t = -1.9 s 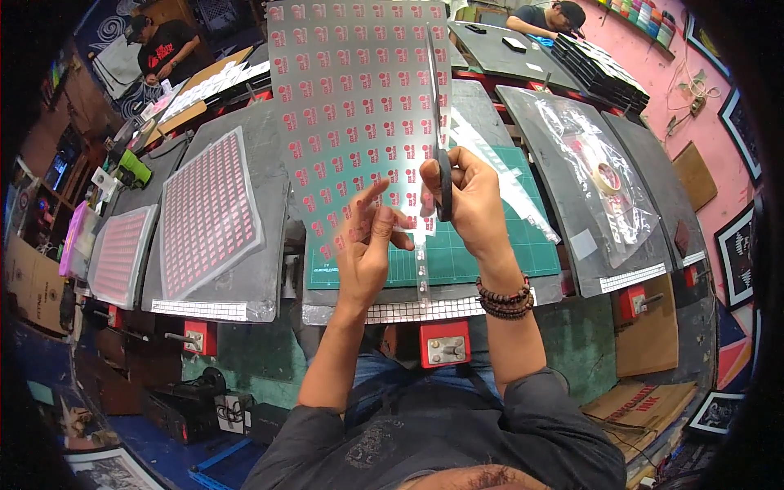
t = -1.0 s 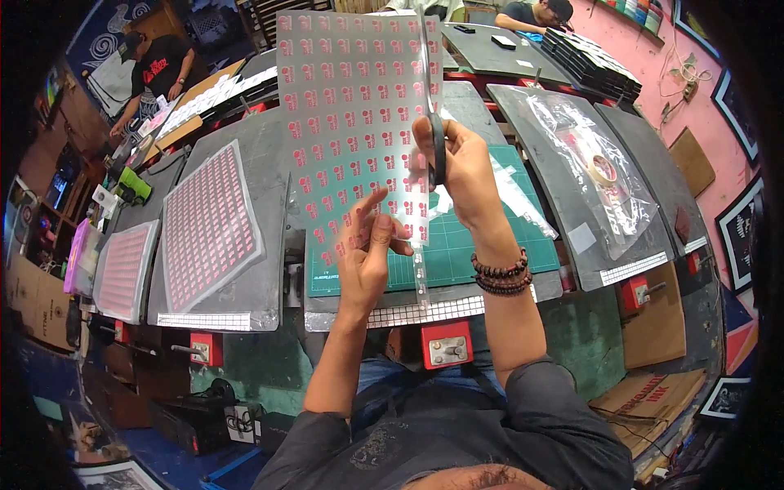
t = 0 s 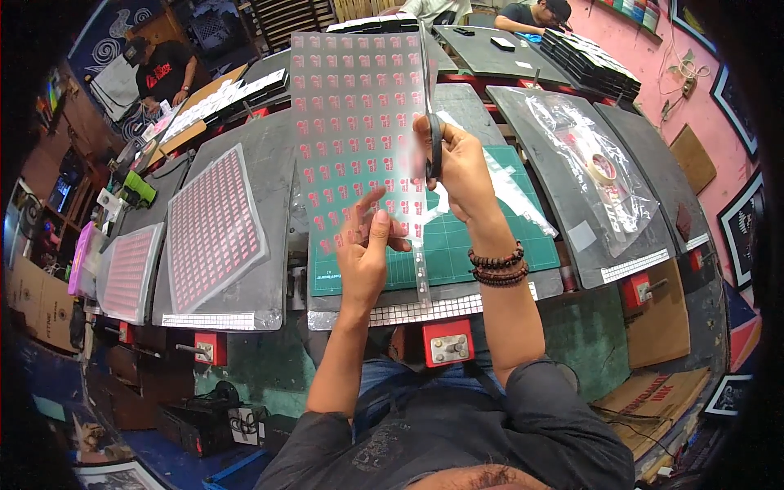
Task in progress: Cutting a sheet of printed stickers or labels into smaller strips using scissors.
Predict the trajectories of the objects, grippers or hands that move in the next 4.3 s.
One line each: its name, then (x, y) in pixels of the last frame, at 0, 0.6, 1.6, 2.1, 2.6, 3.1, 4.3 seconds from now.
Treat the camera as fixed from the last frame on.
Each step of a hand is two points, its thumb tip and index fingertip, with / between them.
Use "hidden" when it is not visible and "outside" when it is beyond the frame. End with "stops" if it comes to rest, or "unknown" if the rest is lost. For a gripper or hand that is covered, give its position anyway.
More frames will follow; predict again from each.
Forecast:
black-handled scissors: (430, 110) (458, 200) (413, 217) (415, 215) (415, 219) (416, 222) (415, 198)
translucent sheet of pink stickers: (360, 137) (308, 129) (322, 166) (323, 167) (320, 166) (320, 163) (325, 135)
left hand: (383, 210)/(384, 191) (363, 183)/(351, 163) (366, 171)/(346, 149) (369, 174)/(348, 148) (371, 174)/(348, 149) (369, 175)/(346, 149) (383, 181)/(359, 153)
right hand: (419, 122)/(416, 146) (442, 231)/(451, 221) (397, 265)/(414, 237) (398, 262)/(416, 236) (399, 264)/(419, 245) (401, 264)/(419, 249) (398, 236)/(418, 227)

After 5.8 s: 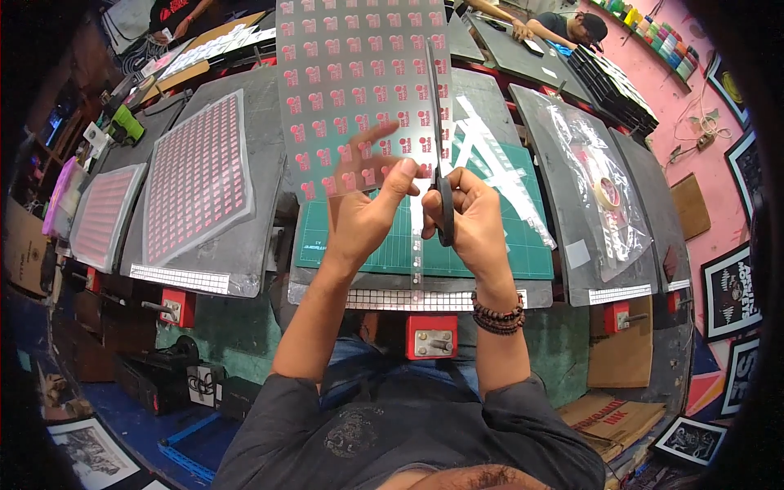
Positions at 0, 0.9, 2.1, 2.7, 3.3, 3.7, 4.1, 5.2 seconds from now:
black-handled scissors: (440, 165) (452, 152) (459, 132) (463, 122) (472, 107) (473, 97) (482, 82) (476, 70)
translucent sheet of pink stickers: (365, 81) (379, 80) (388, 73) (391, 74) (399, 71) (401, 71) (408, 74) (403, 82)
left hand: (413, 162)/(395, 128) (412, 162)/(407, 133) (417, 169)/(412, 138) (417, 170)/(414, 141) (421, 173)/(419, 145) (423, 176)/(420, 146) (428, 178)/(425, 149) (423, 172)/(422, 146)
right hand: (418, 195)/(434, 197) (428, 177)/(438, 178) (440, 152)/(441, 162) (442, 138)/(443, 147) (450, 120)/(449, 134) (454, 110)/(454, 127) (464, 92)/(456, 111) (459, 82)/(452, 97)

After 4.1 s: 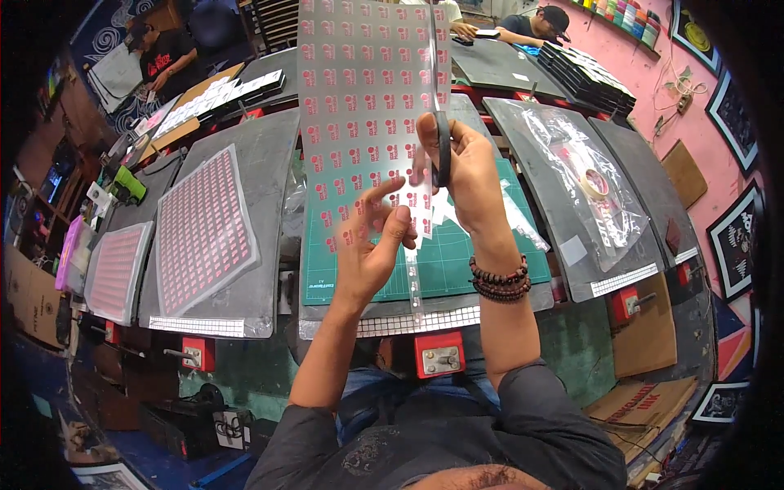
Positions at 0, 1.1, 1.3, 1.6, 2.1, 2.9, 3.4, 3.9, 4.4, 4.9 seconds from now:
black-handled scissors: (439, 110) (435, 98) (443, 105) (507, 157) (446, 263) (425, 241) (425, 237) (424, 237) (423, 242) (424, 244)
translucent sheet of pink stickers: (372, 116) (370, 124) (362, 124) (307, 134) (320, 173) (342, 184) (343, 189) (342, 187) (338, 186) (339, 179)
left hand: (406, 209)/(400, 182) (401, 204)/(398, 180) (395, 201)/(392, 177) (364, 186)/(357, 164) (377, 187)/(365, 167) (387, 193)/(373, 175) (390, 193)/(375, 176) (387, 193)/(372, 174) (388, 194)/(375, 177) (391, 196)/(378, 177)
right hand: (421, 125)/(422, 142) (421, 113)/(419, 128) (434, 115)/(428, 134) (519, 166)/(488, 179) (435, 308)/(446, 279) (414, 290)/(428, 265) (410, 282)/(424, 258) (409, 283)/(425, 258) (408, 283)/(430, 266) (411, 284)/(432, 271)

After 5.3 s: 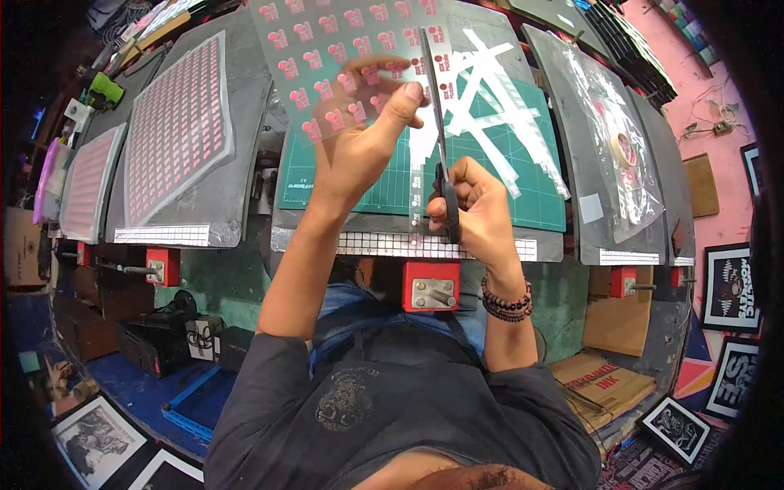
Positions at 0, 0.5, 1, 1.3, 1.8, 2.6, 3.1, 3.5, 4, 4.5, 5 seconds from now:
black-handled scissors: (442, 159) (442, 158) (442, 148) (443, 145) (447, 133) (458, 114) (466, 95) (473, 92) (487, 84) (499, 74) (505, 60)
translucent sheet of pink stickers: (355, 47) (365, 35) (372, 31) (376, 33) (381, 28) (393, 20) (403, 13) (415, 8) outside outside outside
left hand: (418, 86)/(405, 63) (418, 86)/(409, 59) (424, 90)/(417, 62) (430, 94)/(420, 64) (434, 99)/(423, 68) (439, 109)/(430, 76) (440, 119)/(431, 83) (420, 100)/(422, 77) (432, 109)/(435, 86) (433, 111)/(437, 89) (434, 117)/(439, 95)
right hand: (420, 203)/(446, 193) (415, 204)/(441, 192) (411, 193)/(437, 183) (412, 188)/(438, 180) (415, 174)/(437, 164) (427, 146)/(440, 142) (439, 124)/(447, 123) (442, 124)/(455, 123) (455, 115)/(466, 113) (462, 102)/(474, 102) (474, 83)/(479, 87)

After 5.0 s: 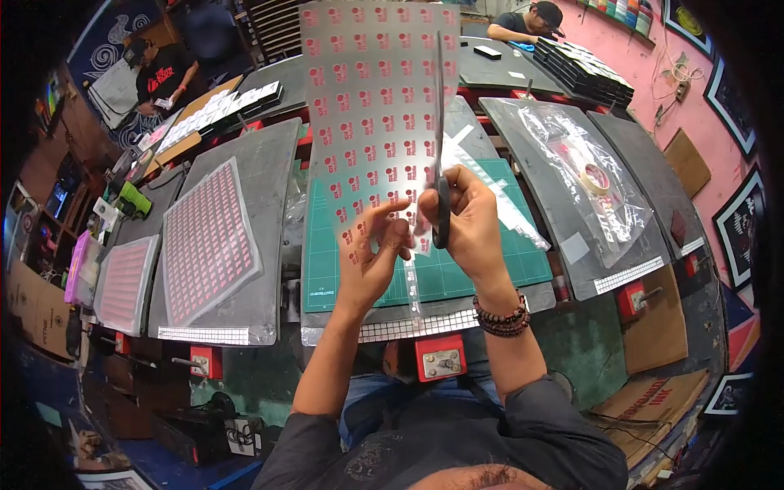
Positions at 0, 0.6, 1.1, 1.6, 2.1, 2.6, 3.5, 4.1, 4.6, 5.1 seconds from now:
black-handled scissors: (440, 165) (438, 148) (446, 126) (433, 121) (424, 131) (499, 173) (466, 99) (434, 163) (413, 235) (395, 220)
translucent sheet of pink stickers: (380, 125) (379, 127) (386, 130) (381, 137) (364, 142) (312, 144) (403, 100) (323, 144) (312, 168) (318, 177)
left hand: (404, 224)/(406, 204) (403, 223)/(405, 202) (410, 226)/(412, 207) (400, 216)/(405, 202) (390, 206)/(395, 195) (354, 192)/(358, 175) (410, 177)/(419, 154) (346, 181)/(346, 163) (323, 171)/(312, 153) (330, 177)/(320, 156)
right hand: (419, 194)/(429, 191) (417, 172)/(422, 172) (424, 145)/(427, 147) (417, 137)/(419, 152) (420, 142)/(415, 164) (487, 193)/(478, 198) (432, 150)/(446, 132) (419, 202)/(436, 190) (405, 280)/(420, 258) (380, 265)/(400, 244)

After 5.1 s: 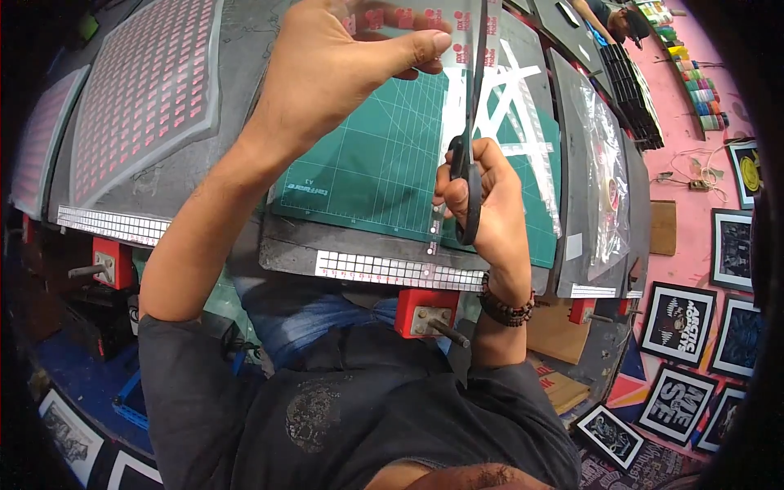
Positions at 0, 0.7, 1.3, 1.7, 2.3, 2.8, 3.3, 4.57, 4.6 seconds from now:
black-handled scissors: (469, 135) (465, 136) (462, 143) (462, 148) (465, 135) (470, 128) (479, 126) (492, 108) (494, 106)
translucent sheet of pink stickers: (414, 17) (417, 16) outside outside outside outside outside outside outside
left hand: (452, 33)/outside (451, 40)/(428, 1) (448, 51)/(427, 3) (449, 52)/(428, 4) (455, 58)/(434, 10) (458, 62)/(439, 13) (466, 82)/(448, 29) (471, 106)/(454, 47) (470, 108)/(456, 50)
right hand: (425, 186)/(450, 165) (425, 181)/(448, 164) (426, 180)/(452, 175) (429, 182)/(454, 180) (435, 170)/(452, 171) (439, 161)/(457, 162) (445, 158)/(460, 160) (455, 126)/(466, 136) (458, 122)/(468, 132)

